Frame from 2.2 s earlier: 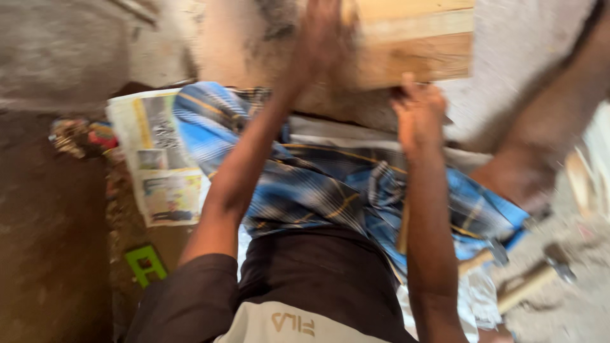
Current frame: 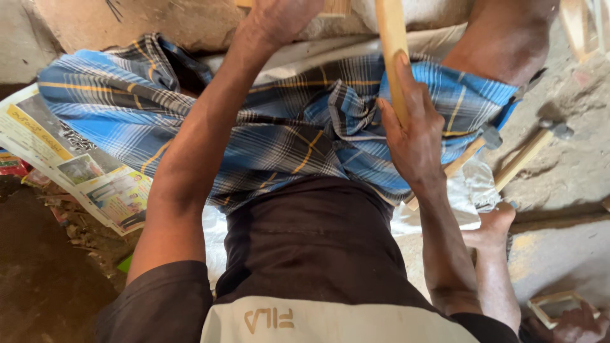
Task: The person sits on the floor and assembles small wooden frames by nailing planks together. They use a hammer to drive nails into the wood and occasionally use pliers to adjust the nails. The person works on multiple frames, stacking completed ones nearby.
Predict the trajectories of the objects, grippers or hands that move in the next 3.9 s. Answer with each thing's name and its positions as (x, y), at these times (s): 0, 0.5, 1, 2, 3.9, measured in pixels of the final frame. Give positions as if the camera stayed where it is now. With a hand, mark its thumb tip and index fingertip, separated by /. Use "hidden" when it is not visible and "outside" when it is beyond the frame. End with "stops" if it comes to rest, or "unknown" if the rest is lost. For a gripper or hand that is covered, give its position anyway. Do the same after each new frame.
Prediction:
wooden-handled hammer with dark tapered head: (395, 52) (440, 32) (489, 27) (414, 76) (442, 73)
right hand: (382, 103)/(405, 63) (412, 117)/(439, 91) (427, 102)/(461, 85) (399, 130)/(427, 96) (360, 12)/outside

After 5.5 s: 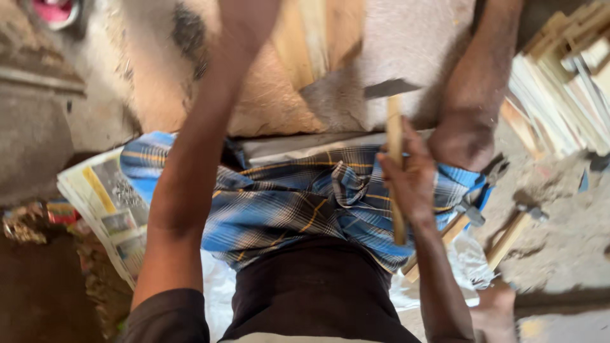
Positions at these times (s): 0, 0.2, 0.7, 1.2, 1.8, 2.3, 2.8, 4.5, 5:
wooden plank box frame: hidden (303, 25) (305, 36) (302, 35) (321, 59) (320, 57) (321, 51) hidden (302, 57)
wooden-handled hammer with dark tapered head: (396, 152) (385, 163) (407, 151) (397, 144) (391, 180) (391, 180) (391, 180) (409, 87) (405, 78)
right hand: (381, 156)/(404, 116) (370, 163)/(390, 128) (394, 147)/(423, 119) (383, 138)/(406, 110) (382, 63)/(388, 54) (376, 75)/(381, 72) (382, 74)/(387, 70) (408, 124)/(429, 97) (408, 120)/(427, 106)

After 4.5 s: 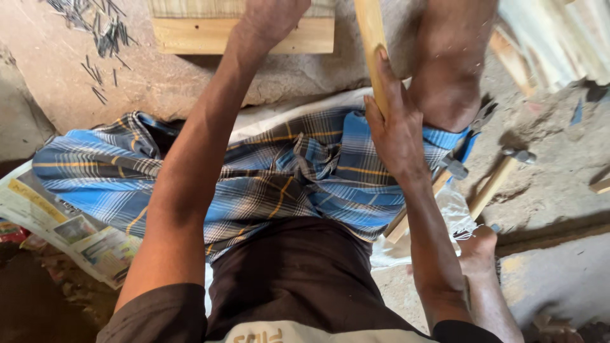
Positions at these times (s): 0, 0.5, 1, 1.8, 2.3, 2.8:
wooden plank box frame: hidden (242, 12) (249, 15) (243, 15) (214, 26) (222, 4)
wooden-handled hammer with dark tapered head: (375, 52) (369, 43) (376, 46) (376, 66) (358, 110) (363, 101)
right hand: (378, 98)/(401, 63) (378, 94)/(398, 77) (394, 90)/(403, 61) (367, 117)/(387, 80) (347, 145)/(371, 106) (347, 139)/(372, 104)

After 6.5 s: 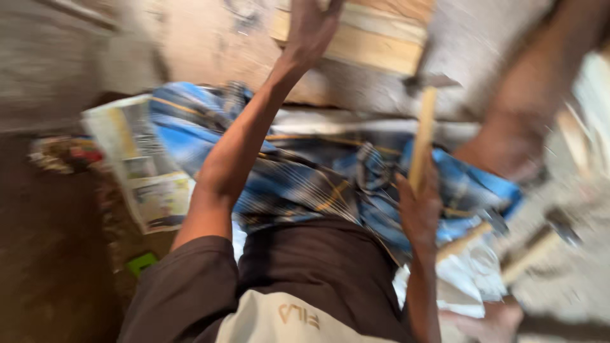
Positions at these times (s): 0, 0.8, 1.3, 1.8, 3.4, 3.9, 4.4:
wooden plank box frame: (355, 27) (361, 37) (361, 37) (341, 38) hidden hidden (341, 5)
wooden-handled hammer with dark tapered head: (422, 138) (418, 141) (416, 138) (435, 123) (550, 133) (601, 208) (425, 138)
left hand: (338, 0)/outside outside unknown
right hand: (398, 177)/(427, 152) (389, 172)/(424, 148) (391, 165)/(420, 141) (407, 162)/(448, 130) (444, 155)/(482, 149) (446, 135)/(488, 113) (402, 176)/(429, 149)

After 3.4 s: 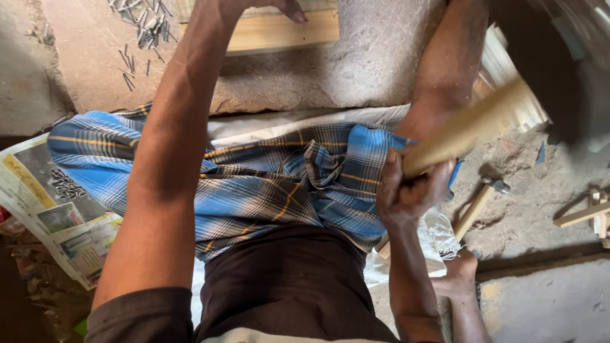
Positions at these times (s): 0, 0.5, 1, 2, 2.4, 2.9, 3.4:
wooden plank box frame: hidden hidden (253, 11) (260, 34) (275, 39) (300, 32) (300, 32)
wooden-handled hammer with dark tapered head: (477, 119) (529, 186) (369, 133) (345, 173) (345, 173) (350, 157) (344, 165)
right hand: (387, 152)/(420, 144) (385, 132)/(419, 108) (354, 175)/(375, 142) (339, 87)/(358, 60) (339, 68)/(346, 63) (350, 137)/(365, 120) (337, 148)/(362, 117)

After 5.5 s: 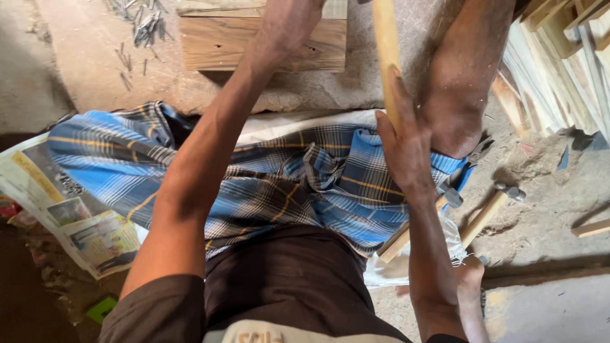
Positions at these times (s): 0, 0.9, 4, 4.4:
wooden plank box frame: (255, 27) (244, 48) hidden (260, 44)
wooden-handled hammer with dark tapered head: (388, 57) (536, 131) (386, 55) (400, 51)
left hand: (305, 11)/(303, 15) (271, 30)/outside unknown
right hand: (379, 115)/(398, 76) (454, 154)/(497, 160) (391, 108)/(414, 78) (399, 124)/(419, 98)

